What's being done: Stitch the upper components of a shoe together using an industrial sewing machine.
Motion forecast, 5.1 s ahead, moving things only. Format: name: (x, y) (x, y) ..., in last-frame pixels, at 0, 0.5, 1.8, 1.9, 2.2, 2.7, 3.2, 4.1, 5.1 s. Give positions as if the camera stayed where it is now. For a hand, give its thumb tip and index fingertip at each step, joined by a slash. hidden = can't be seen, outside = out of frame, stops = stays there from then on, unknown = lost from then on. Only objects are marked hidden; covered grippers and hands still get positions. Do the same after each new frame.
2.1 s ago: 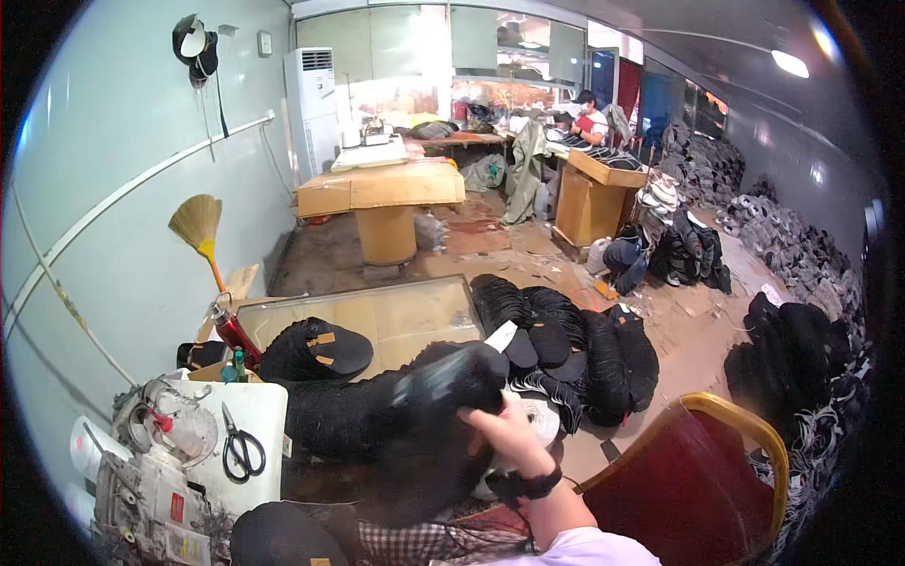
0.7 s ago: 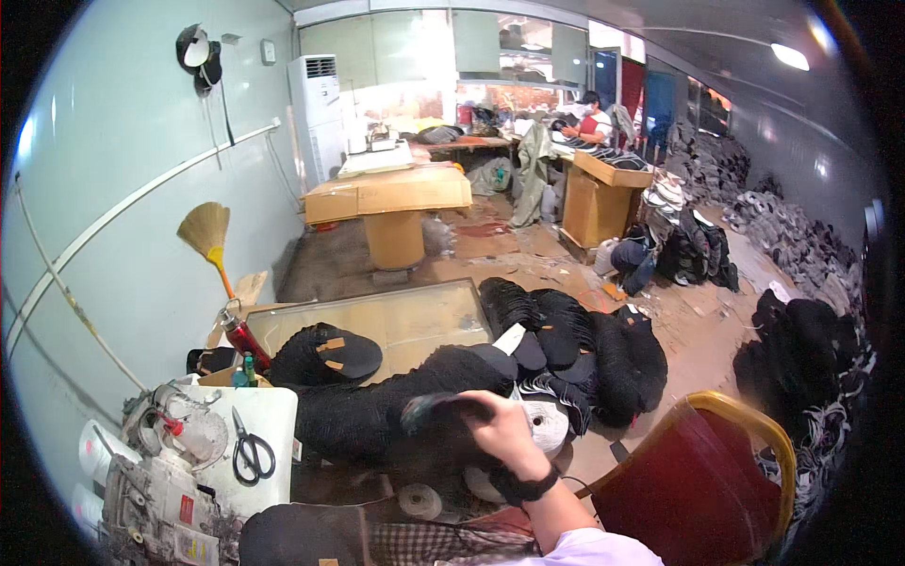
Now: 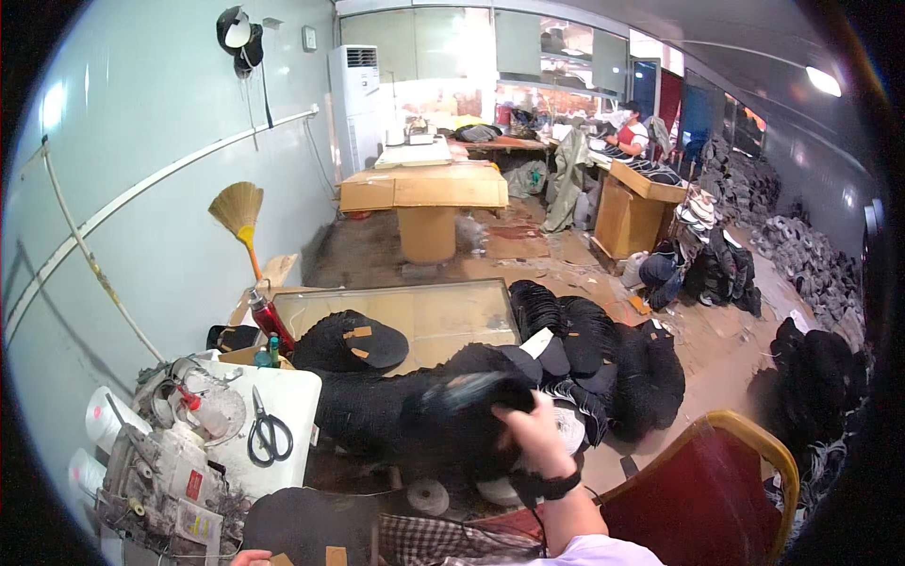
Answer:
black shoe upper with teal embroidery: (464, 424) (452, 437) (479, 416) (494, 416) (458, 415) (552, 428) (589, 418) (450, 431) (442, 430)
right hand: (503, 408)/(495, 390) (485, 417)/(481, 402) (515, 398)/(505, 386) (528, 391)/(514, 379) (486, 413)/(486, 390) (499, 416)/(493, 396) (540, 403)/(525, 383) (479, 414)/(478, 397) (483, 410)/(477, 398)

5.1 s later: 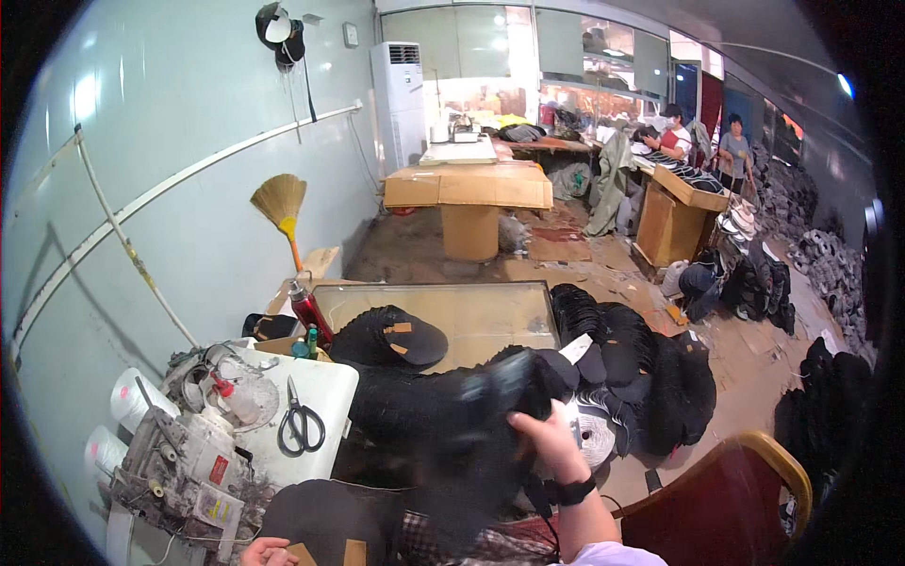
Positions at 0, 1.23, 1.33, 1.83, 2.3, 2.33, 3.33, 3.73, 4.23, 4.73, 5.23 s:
black shoe upper with teal embroidery: (478, 432) (468, 436) (468, 438) (469, 432) (593, 424) (556, 435) (559, 422) (469, 429) (454, 428) (448, 425) (475, 419)
right hand: (520, 414)/(515, 401) (511, 426)/(509, 409) (508, 419)/(510, 405) (510, 417)/(506, 402) (550, 403)/(523, 395) (533, 404)/(516, 400) (552, 400)/(528, 396) (496, 420)/(492, 405) (488, 413)/(487, 393) (481, 419)/(477, 403) (494, 422)/(485, 405)

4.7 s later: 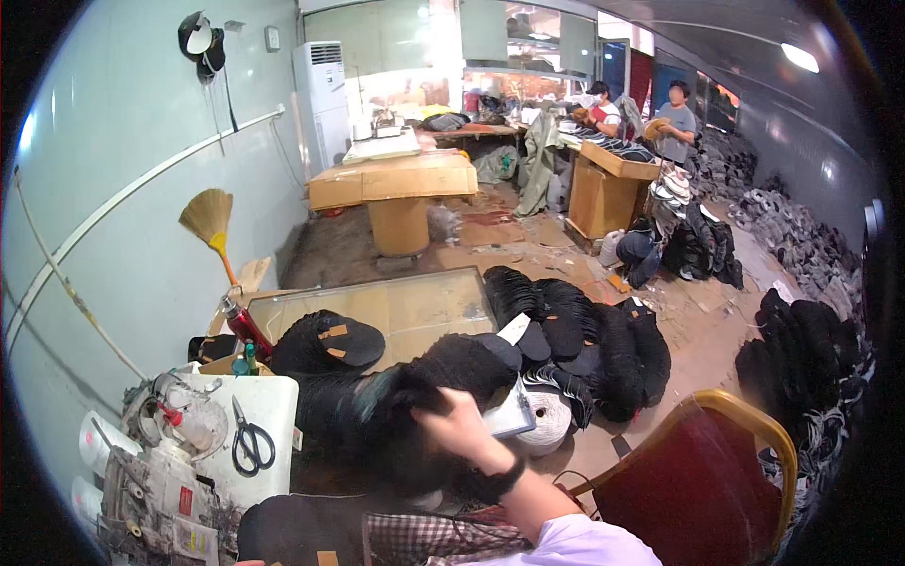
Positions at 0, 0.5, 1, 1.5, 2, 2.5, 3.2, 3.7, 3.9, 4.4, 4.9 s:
black shoe upper with teal embroidery: (389, 424) (413, 415) (487, 424) (489, 415) (417, 410) (405, 420) (422, 412) (418, 409) (467, 419) (500, 423) (429, 412)
right hand: (421, 414)/(413, 398) (433, 416)/(421, 399) (439, 405)/(426, 388) (475, 394)/(457, 382) (454, 398)/(441, 378) (436, 412)/(430, 394) (452, 403)/(438, 389) (446, 398)/(439, 380) (449, 397)/(437, 384) (465, 399)/(445, 383) (448, 398)/(440, 383)

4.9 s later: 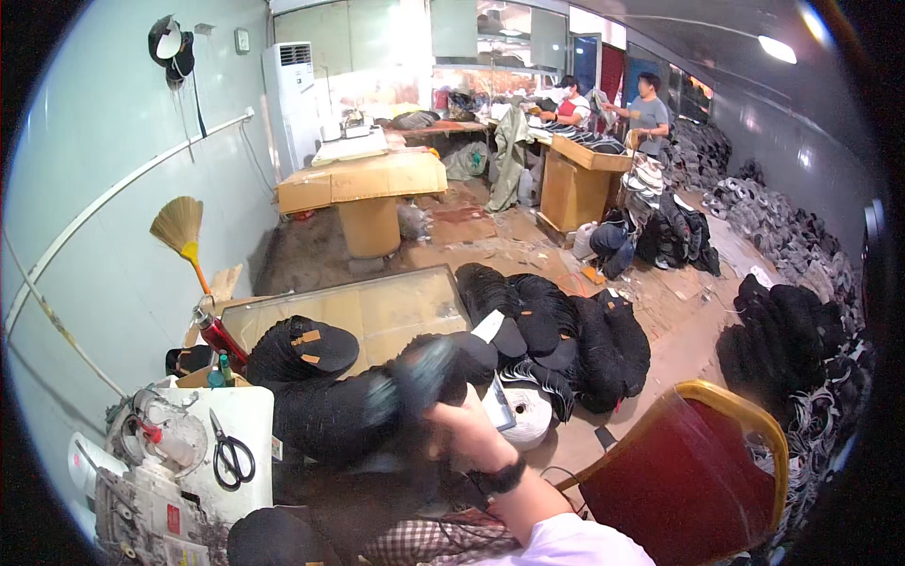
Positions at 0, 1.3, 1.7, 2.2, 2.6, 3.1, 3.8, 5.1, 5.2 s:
black shoe upper with teal embroidery: (403, 417) (383, 419) (404, 423) (386, 424) (459, 427) (388, 427) (390, 427) (461, 423) (368, 421)
right hand: (422, 402)/(412, 387) (417, 412)/(406, 395) (417, 409)/(405, 398) (417, 409)/(406, 394) (445, 396)/(422, 381) (414, 414)/(403, 401) (420, 412)/(406, 401) (421, 402)/(408, 388) (408, 404)/(400, 389)

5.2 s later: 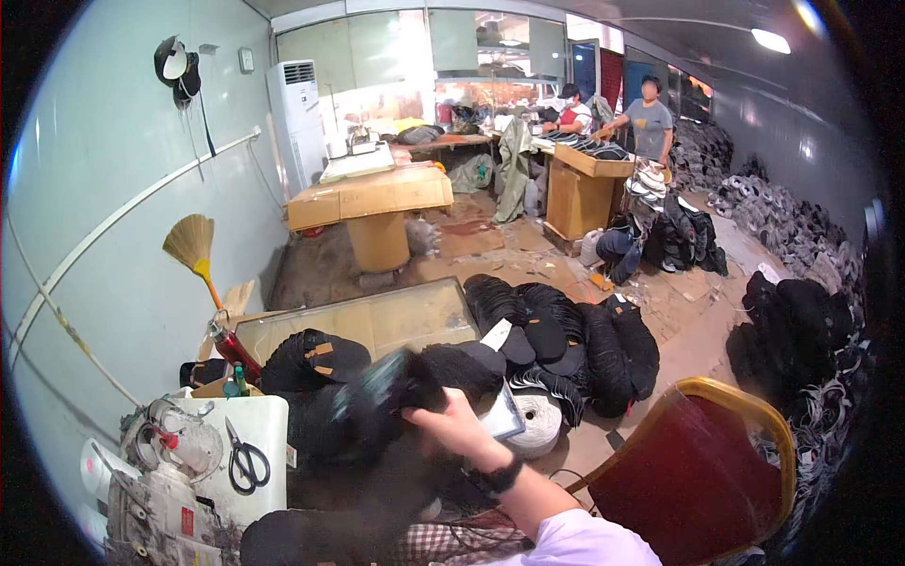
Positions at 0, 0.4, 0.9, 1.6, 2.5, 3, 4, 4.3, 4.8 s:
black shoe upper with teal embroidery: (379, 424) (461, 425) (465, 423) (346, 426) (430, 413) (385, 415) (359, 436) (382, 419) (373, 441)
right hand: (417, 408)/(409, 394) (421, 406)/(409, 393) (419, 396)/(405, 385) (399, 405)/(393, 390) (440, 410)/(427, 401) (416, 413)/(405, 395) (394, 414)/(384, 394) (389, 414)/(379, 404) (401, 416)/(388, 411)

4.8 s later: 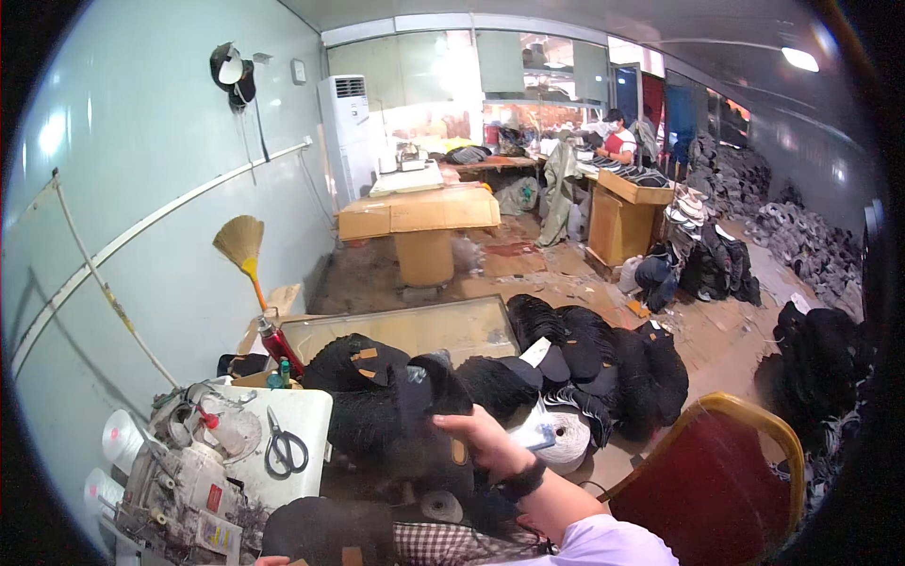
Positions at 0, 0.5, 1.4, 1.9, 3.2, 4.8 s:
black shoe upper with teal embroidery: (421, 432) (413, 474) (245, 524) outside hidden hidden
stack of black shoe uppers: (325, 536) (325, 536) outside outside hidden hidden
left hand: (288, 564)/(291, 557) outside outside outside unknown
right hand: (446, 413)/(434, 409) (450, 456)/(436, 445) (296, 465)/(284, 448) outside outside outside

